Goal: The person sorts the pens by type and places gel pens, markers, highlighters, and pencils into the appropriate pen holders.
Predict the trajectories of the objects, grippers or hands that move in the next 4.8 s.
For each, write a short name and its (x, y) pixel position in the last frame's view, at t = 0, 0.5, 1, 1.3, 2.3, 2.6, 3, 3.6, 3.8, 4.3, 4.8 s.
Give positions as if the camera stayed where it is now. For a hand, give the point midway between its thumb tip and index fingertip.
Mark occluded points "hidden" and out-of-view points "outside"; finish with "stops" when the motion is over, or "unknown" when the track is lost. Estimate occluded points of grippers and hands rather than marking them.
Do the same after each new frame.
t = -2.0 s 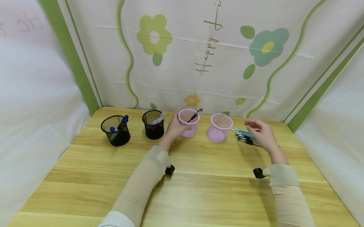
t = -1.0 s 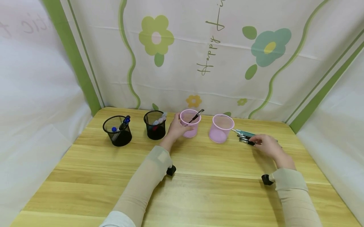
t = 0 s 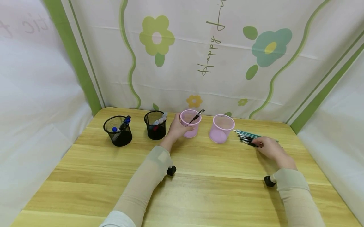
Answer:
black gel pen: (255, 145) (255, 145) (256, 145) (257, 144) (252, 128) (246, 123) (231, 115) (215, 108) (213, 106) (209, 107) (196, 118)
right hand: (256, 146) (256, 144) (258, 144) (258, 143) (253, 125) (246, 120) (231, 113) (216, 105) (215, 103) (210, 104) (204, 110)

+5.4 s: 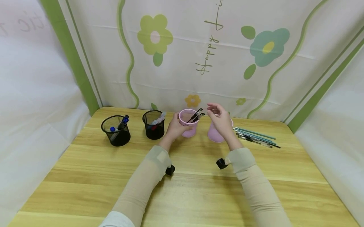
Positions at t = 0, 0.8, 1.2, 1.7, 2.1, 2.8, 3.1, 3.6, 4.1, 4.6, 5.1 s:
black gel pen: (255, 142) (255, 142) (255, 142) (255, 142) (255, 142) (255, 142) (254, 141) (254, 142) (254, 143) (255, 138) (252, 133)
right hand: (208, 107) (224, 111) (234, 113) (242, 118) (248, 128) (253, 138) (252, 140) (254, 141) (256, 141) (257, 138) (253, 131)

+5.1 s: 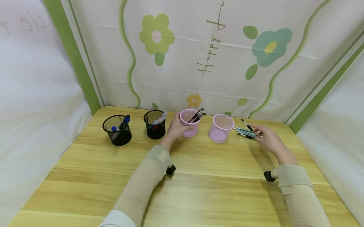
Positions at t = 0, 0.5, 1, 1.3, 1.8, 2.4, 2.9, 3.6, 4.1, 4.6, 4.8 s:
black gel pen: (254, 133) (250, 127) (242, 122) (234, 119) (220, 112) (211, 107) (201, 113) (195, 120) stops
right hand: (255, 132) (251, 124) (244, 120) (236, 117) (222, 111) (209, 106) (202, 110) (207, 111) (222, 110) (243, 110) (249, 113)

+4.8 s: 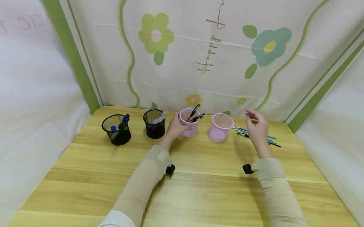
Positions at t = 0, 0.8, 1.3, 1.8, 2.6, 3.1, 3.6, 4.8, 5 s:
black gel pen: (247, 136) (247, 136) (253, 137) (252, 137) (254, 139) (253, 136) (253, 134) (245, 120) (241, 117)
right hand: (248, 113) (254, 130) (253, 136) (252, 137) (251, 138) (251, 135) (252, 131) (245, 115) (242, 112)

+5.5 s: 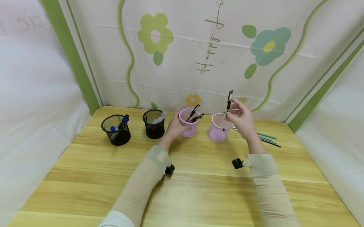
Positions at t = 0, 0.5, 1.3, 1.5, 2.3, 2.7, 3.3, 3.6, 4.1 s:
black gel pen: (227, 110) (214, 107) (197, 115) (194, 113) stops
left hand: (188, 120) (188, 120) (188, 119) (188, 120) (188, 119) (191, 119) (190, 111) (196, 110) (209, 118)
right hand: (230, 105) (215, 103) (202, 109) (204, 109) (211, 110) (217, 110) (230, 111) (237, 113) (247, 116)

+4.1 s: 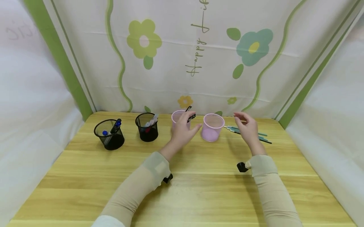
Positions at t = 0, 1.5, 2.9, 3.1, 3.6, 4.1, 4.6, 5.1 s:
thin dark blue paintbrush: (261, 139) (261, 139) (247, 134) (247, 134) (248, 135) (248, 135) (248, 135) (248, 132)
left hand: (199, 118) (206, 124) (212, 124) stops
right hand: (236, 115) (243, 130) (244, 135) (245, 135) stops

